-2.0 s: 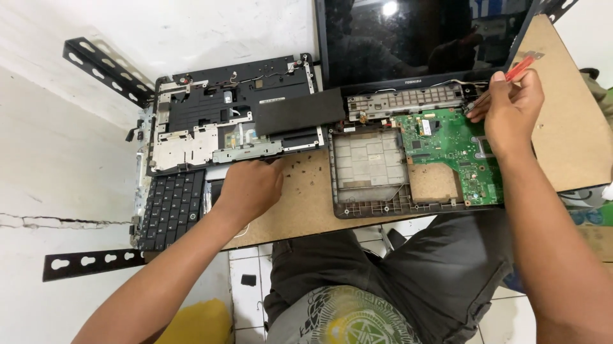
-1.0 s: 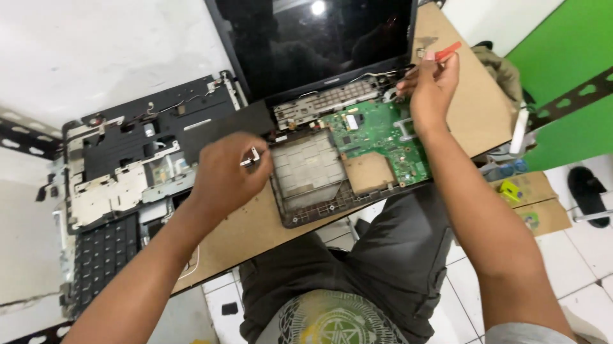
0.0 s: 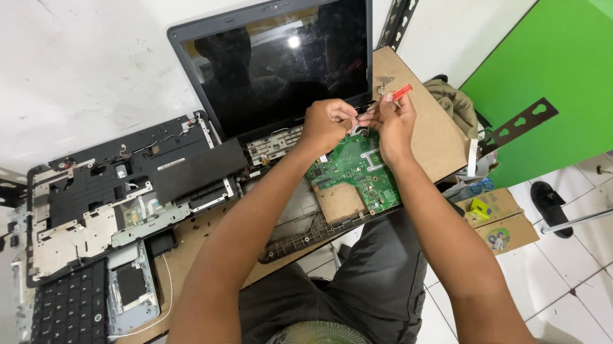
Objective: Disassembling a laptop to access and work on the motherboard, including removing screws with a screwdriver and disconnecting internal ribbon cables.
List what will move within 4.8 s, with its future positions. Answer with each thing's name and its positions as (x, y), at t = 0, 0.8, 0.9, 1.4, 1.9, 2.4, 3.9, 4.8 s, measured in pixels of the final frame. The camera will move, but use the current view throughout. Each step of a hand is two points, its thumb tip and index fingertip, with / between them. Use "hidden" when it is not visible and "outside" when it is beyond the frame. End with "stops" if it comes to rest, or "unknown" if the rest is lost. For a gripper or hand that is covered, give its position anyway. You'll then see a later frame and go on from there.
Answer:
red-handled screwdriver: (397, 95) (396, 95) (395, 95) (391, 96) (394, 94) (400, 94) (388, 93) (380, 92)
left hand: (348, 123)/(357, 114) (347, 124)/(355, 116) (347, 124)/(355, 115) (345, 124)/(353, 116) (350, 121)/(358, 113) (356, 121)/(361, 111) (376, 152)/(363, 133) (375, 153)/(363, 134)
right hand: (390, 93)/(384, 98) (390, 93)/(383, 100) (389, 94)/(382, 101) (380, 98)/(377, 98) (380, 96)/(380, 93) (388, 95)/(388, 94) (376, 97)/(378, 86) (365, 101)/(372, 100)

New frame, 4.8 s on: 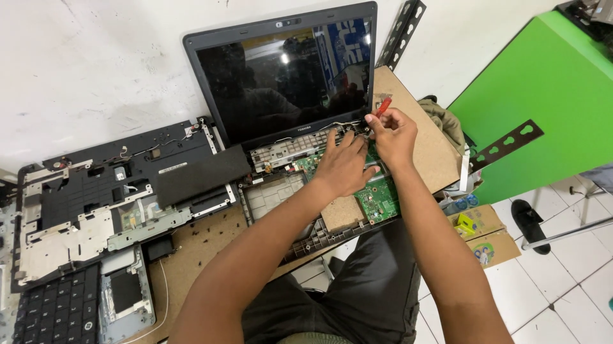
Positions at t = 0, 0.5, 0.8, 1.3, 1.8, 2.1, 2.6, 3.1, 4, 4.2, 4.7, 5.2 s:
left hand: (376, 165)/(364, 147) (361, 137)/(364, 135) (390, 118)/(384, 100) (391, 105)/(382, 112) (393, 106)/(387, 107) (388, 102)/(384, 105) (389, 103)/(384, 109) (388, 105)/(385, 110) (386, 103)/(383, 104) (385, 104)/(380, 111) (384, 108)/(377, 114) (389, 107)/(385, 108)
right hand: (367, 116)/(374, 115) (367, 116)/(380, 120) (373, 112)/(380, 119) (377, 112)/(374, 120) (374, 124)/(374, 123) (376, 128)/(376, 126) (373, 129)/(371, 124) (373, 125)/(377, 130) (375, 127)/(375, 127) (370, 122)/(373, 125) (373, 132)/(373, 126) (370, 126)/(374, 127)

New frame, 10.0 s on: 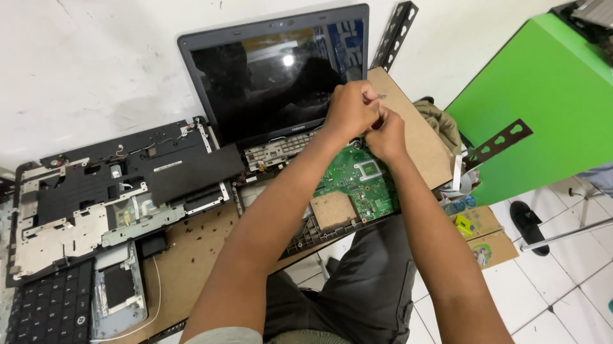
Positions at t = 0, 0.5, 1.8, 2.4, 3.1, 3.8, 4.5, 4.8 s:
left hand: (378, 101)/(373, 101) (378, 104)/(376, 105) (378, 104)/(374, 111) (378, 105)/(383, 104) (378, 105)/(384, 103) (382, 103)/(386, 101) (377, 103)/(380, 98) (379, 102)/(384, 104)

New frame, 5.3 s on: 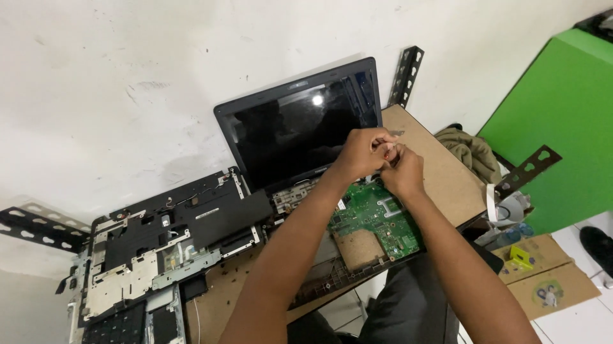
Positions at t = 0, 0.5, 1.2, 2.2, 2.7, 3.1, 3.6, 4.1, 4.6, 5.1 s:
red-handled screwdriver: (385, 147) (389, 148) (381, 183) stops
left hand: (391, 143)/(397, 139) (370, 157)/(383, 143) (351, 185)/(359, 187) (364, 185)/(366, 181) (364, 184)/(365, 182) (361, 184)/(364, 183) (362, 186)/(364, 182) (360, 185)/(364, 184) stops
right hand: (386, 163)/(389, 163) (381, 156)/(387, 158) (370, 184)/(368, 182) stops

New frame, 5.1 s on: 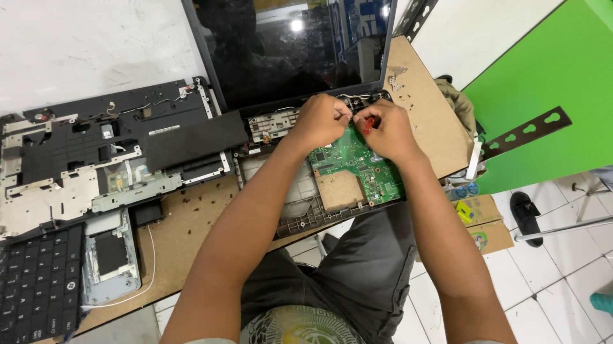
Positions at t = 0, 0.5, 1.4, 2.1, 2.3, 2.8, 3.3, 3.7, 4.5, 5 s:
red-handled screwdriver: (369, 124) (378, 127) (365, 141) (355, 137) (354, 137) (355, 136) (353, 138) (353, 139) (359, 137) (362, 143)
left hand: (346, 119)/(351, 123) (347, 114)/(350, 119) (347, 116)/(345, 127) (341, 121)/(332, 134) (342, 122)/(334, 133) (343, 122)/(342, 129) (345, 124)/(344, 125) stops
right hand: (361, 120)/(356, 118) (367, 117)/(366, 106) (378, 132)/(369, 127) (365, 126)/(357, 120) (363, 125)/(356, 118) (363, 124)/(357, 119) (363, 126)/(357, 122) (365, 126)/(357, 121) (362, 122)/(354, 121) (360, 120)/(357, 122)

